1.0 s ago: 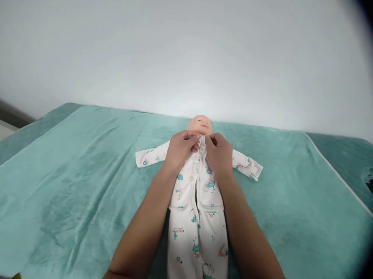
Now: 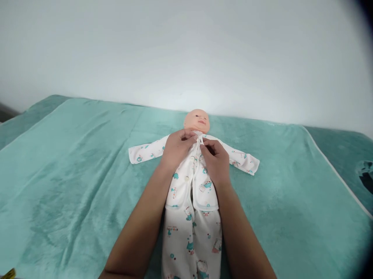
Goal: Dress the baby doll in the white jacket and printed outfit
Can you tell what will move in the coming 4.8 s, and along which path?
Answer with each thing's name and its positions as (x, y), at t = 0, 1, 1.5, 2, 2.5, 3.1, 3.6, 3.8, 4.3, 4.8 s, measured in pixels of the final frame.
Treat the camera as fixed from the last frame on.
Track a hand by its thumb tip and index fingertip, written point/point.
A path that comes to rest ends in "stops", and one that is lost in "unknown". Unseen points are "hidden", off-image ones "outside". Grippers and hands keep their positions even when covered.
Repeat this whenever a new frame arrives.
left hand: (197, 138)/(198, 139) (197, 140)/(198, 137) (196, 141)/(202, 136) (197, 141)/(201, 132) (198, 141)/(201, 136) (197, 141)/(200, 136) (190, 140)/(196, 139) (187, 138)/(192, 135) (191, 160)/(194, 162) (193, 160)/(192, 160)
right hand: (204, 146)/(202, 145) (201, 147)/(197, 146) (206, 144)/(202, 141) (202, 145)/(201, 139) (204, 145)/(202, 141) (204, 145)/(202, 139) (203, 144)/(197, 143) (202, 143)/(197, 141) (198, 166)/(199, 166) (196, 165)/(196, 166)

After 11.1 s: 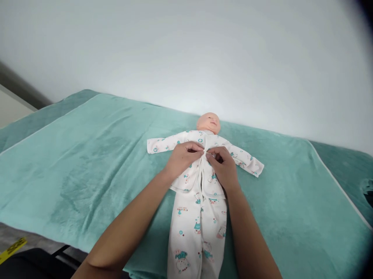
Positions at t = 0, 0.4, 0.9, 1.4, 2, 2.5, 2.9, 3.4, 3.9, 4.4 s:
printed baby top: (204, 160) (203, 161) (202, 162) (201, 160) (199, 159) (196, 158) (196, 157) (198, 156) stops
left hand: (203, 152)/(205, 152) (203, 152)/(204, 150) (201, 156)/(202, 152) (202, 156)/(200, 151) (196, 174)/(196, 175) (197, 170)/(196, 173) (200, 170)/(200, 172) (202, 168)/(202, 172) (201, 169)/(201, 171) (196, 171)/(198, 169)
right hand: (209, 155)/(207, 153) (208, 155)/(207, 153) (206, 156)/(206, 154) (209, 156)/(207, 155) (206, 176)/(209, 181) (203, 171)/(207, 180) (204, 168)/(207, 179) (206, 169)/(207, 179) (199, 174)/(205, 174) (199, 175)/(204, 174)

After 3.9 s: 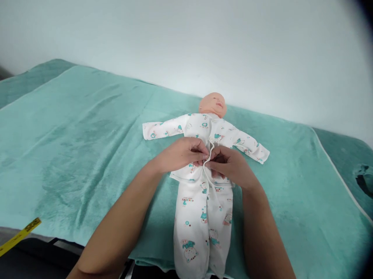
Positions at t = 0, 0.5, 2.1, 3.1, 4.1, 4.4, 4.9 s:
printed baby top: (209, 143) (209, 142) (206, 147) (216, 156) stops
printed baby pants: (203, 224) (203, 224) (203, 224) (203, 224) (204, 217) (208, 212) (203, 210)
left hand: (209, 157)/(208, 159) (202, 159)/(204, 157) (168, 134)/(165, 122) (173, 172)/(174, 161) (197, 260)/(196, 237) (179, 258)/(187, 246) (150, 276)/(161, 249)
right hand: (206, 162)/(211, 162) (205, 163)/(210, 162) (240, 149)/(242, 142) (253, 178)/(254, 167) (217, 265)/(222, 256) (245, 276)/outside unknown

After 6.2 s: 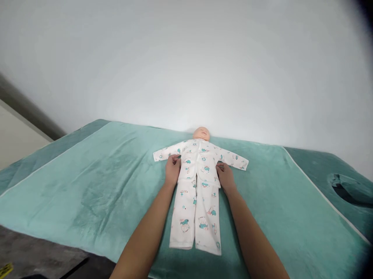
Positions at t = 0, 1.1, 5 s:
left hand: (181, 158)/(179, 157) (182, 175)/(180, 170) (195, 145)/(199, 144)

